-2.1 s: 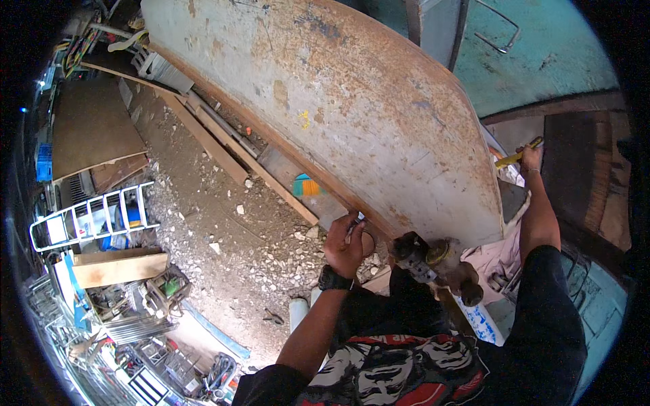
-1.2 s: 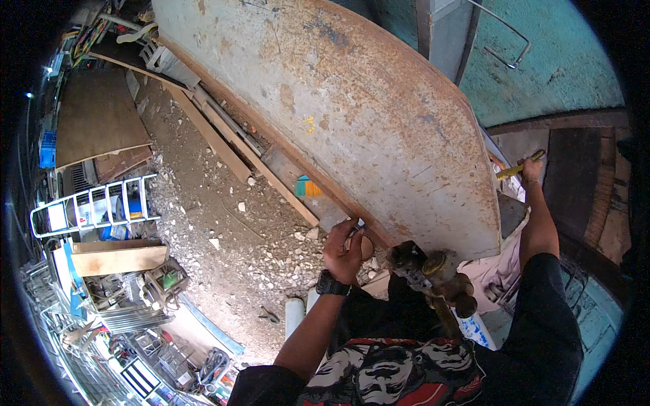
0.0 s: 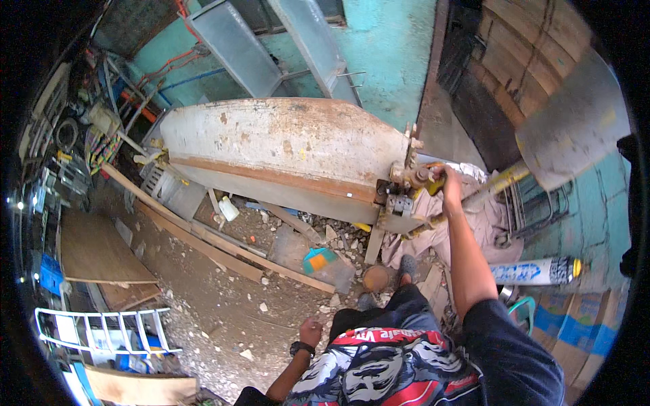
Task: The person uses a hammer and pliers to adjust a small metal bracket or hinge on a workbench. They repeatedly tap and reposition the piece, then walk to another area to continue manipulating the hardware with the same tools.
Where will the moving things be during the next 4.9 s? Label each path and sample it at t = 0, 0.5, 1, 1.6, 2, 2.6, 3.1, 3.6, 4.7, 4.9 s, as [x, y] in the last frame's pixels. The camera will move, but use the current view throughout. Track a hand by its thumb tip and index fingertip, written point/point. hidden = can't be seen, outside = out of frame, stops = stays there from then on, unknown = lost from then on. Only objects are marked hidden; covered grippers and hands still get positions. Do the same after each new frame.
yellow clamp lever: [433, 185] [427, 209] stops
gray cylindrical counterweight on yellow arm: [571, 122] [571, 122] [554, 120] [505, 71] [485, 81] [481, 88] [479, 90] [485, 91] [569, 115] [577, 136]
left hand: [319, 323]/[316, 318] [320, 324]/[319, 323] [340, 290]/[338, 289] [358, 265]/[349, 259] [361, 261]/[345, 255] [382, 249]/[351, 253] [389, 258]/[359, 254] [394, 263]/[364, 253] [325, 287]/[321, 278] [328, 276]/[324, 269]
right hand: [445, 167]/[435, 170] [444, 206]/[445, 197] [568, 107]/[600, 107] [503, 51]/[519, 38] [481, 59]/[494, 48] [477, 58]/[489, 47] [476, 60]/[487, 50] [483, 58]/[489, 49] unknown

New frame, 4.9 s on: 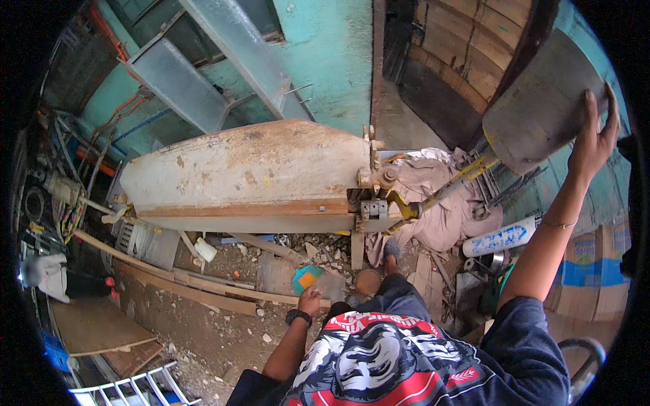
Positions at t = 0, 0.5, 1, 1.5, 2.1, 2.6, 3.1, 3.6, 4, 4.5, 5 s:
yellow clamp lever: [403, 206] [403, 206] [403, 206] [390, 142] stops
gray cylindrical counterweight on yellow arm: [543, 104] [522, 91] stops
left hand: [322, 292]/[316, 286] [319, 254]/[310, 244] [328, 224]/[317, 217] [329, 221]/[322, 221] [327, 241]/[318, 239] [324, 233]/[317, 227] [326, 232]/[327, 234] stops
right hand: [591, 94]/[604, 84] [476, 161]/[488, 146] [410, 138]/[412, 132] [392, 125]/[393, 124] [391, 138]/[396, 136] [389, 139]/[394, 135] stops

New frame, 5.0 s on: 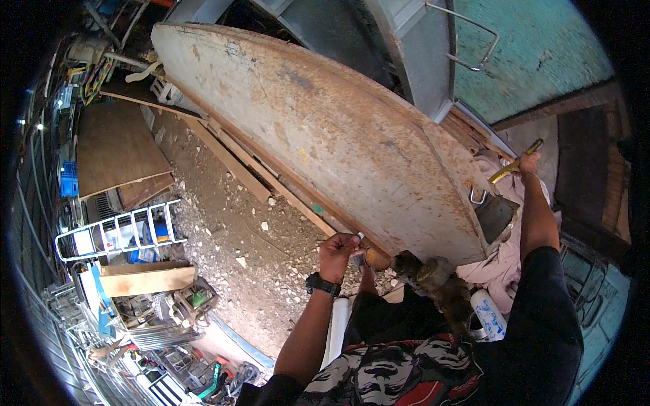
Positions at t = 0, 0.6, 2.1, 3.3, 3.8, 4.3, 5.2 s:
yellow clamp lever: [513, 163] [514, 164] [534, 197] [433, 332] stops
left hand: [355, 239]/[356, 240] [356, 239]/[358, 238] [337, 245]/[337, 238] [295, 294]/[296, 293] [315, 283]/[317, 282] [327, 282]/[329, 279] [367, 307]/[364, 285]
right hand: [522, 152]/[529, 152] [522, 153]/[529, 153] [568, 182]/[544, 180] outside unknown

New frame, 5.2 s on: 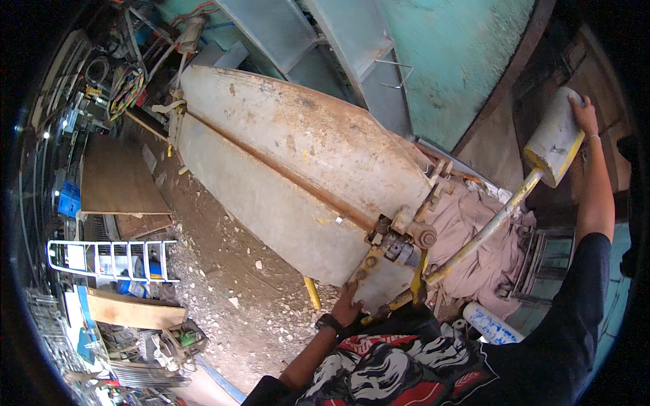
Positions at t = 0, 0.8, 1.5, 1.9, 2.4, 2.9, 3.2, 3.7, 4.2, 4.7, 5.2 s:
small metal strip: [339, 219] [339, 219] [339, 219] [339, 219] [341, 215] [341, 226] [342, 224] [345, 225] [347, 224] stops
yellow clamp lever: [418, 278] [418, 278] [418, 278] [418, 278] [436, 255] [473, 170] stops
gray cylindrical counterweight on yellow arm: [557, 137] [608, 168] hidden [582, 350] stops
left hand: [359, 303]/[354, 281] [319, 289]/[319, 283] [303, 277]/[305, 274] [329, 243]/[331, 236] [347, 211]/[345, 221] [349, 226]/[346, 232] stops

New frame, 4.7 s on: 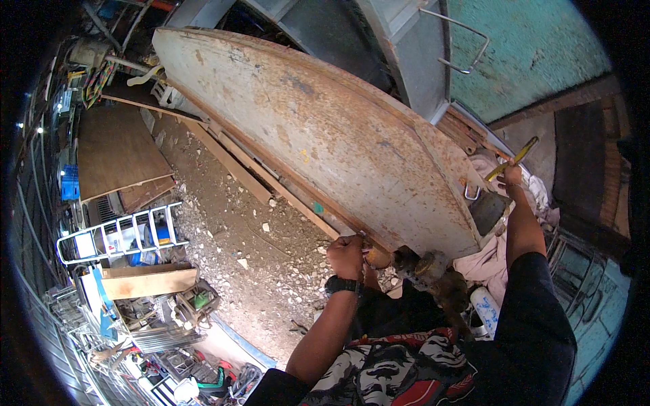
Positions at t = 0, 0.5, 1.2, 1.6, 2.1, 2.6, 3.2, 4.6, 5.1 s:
yellow clamp lever: [513, 159] [512, 160] [513, 161] [514, 162] [513, 159] [518, 164] [513, 232] [434, 326] [434, 326]
left hand: [358, 236]/[360, 240] [359, 234]/[363, 241] [360, 235]/[361, 239] [345, 238]/[350, 237] [365, 244]/[356, 232] [364, 240]/[357, 233] [343, 262]/[333, 242] [315, 287]/[316, 285] [325, 278]/[325, 278]
right hand: [508, 156]/[504, 165] [508, 156]/[504, 166] [510, 157]/[506, 168] [541, 135]/[531, 139] [532, 132]/[523, 141] [547, 139]/[532, 142] [559, 231]/[545, 211] unknown

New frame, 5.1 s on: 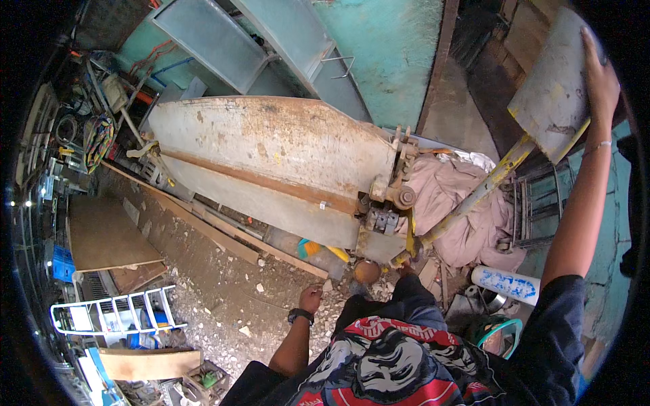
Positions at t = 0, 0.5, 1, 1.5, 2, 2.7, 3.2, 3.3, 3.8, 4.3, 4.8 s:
gray cylindrical counterweight on yellow arm: hidden [510, 85] [496, 97] [494, 98] [495, 96] [500, 87] [523, 73] [526, 69] [581, 101] [615, 211] [621, 205]
left hand: [320, 289]/[321, 290] [333, 293]/[332, 291] [337, 304]/[336, 305] [341, 304]/[338, 303] [344, 326]/[341, 325] [336, 323]/[332, 323] [331, 318]/[329, 317] [328, 319]/[327, 317] [296, 307]/[297, 305] [296, 258]/[299, 254] [314, 205]/[317, 203]

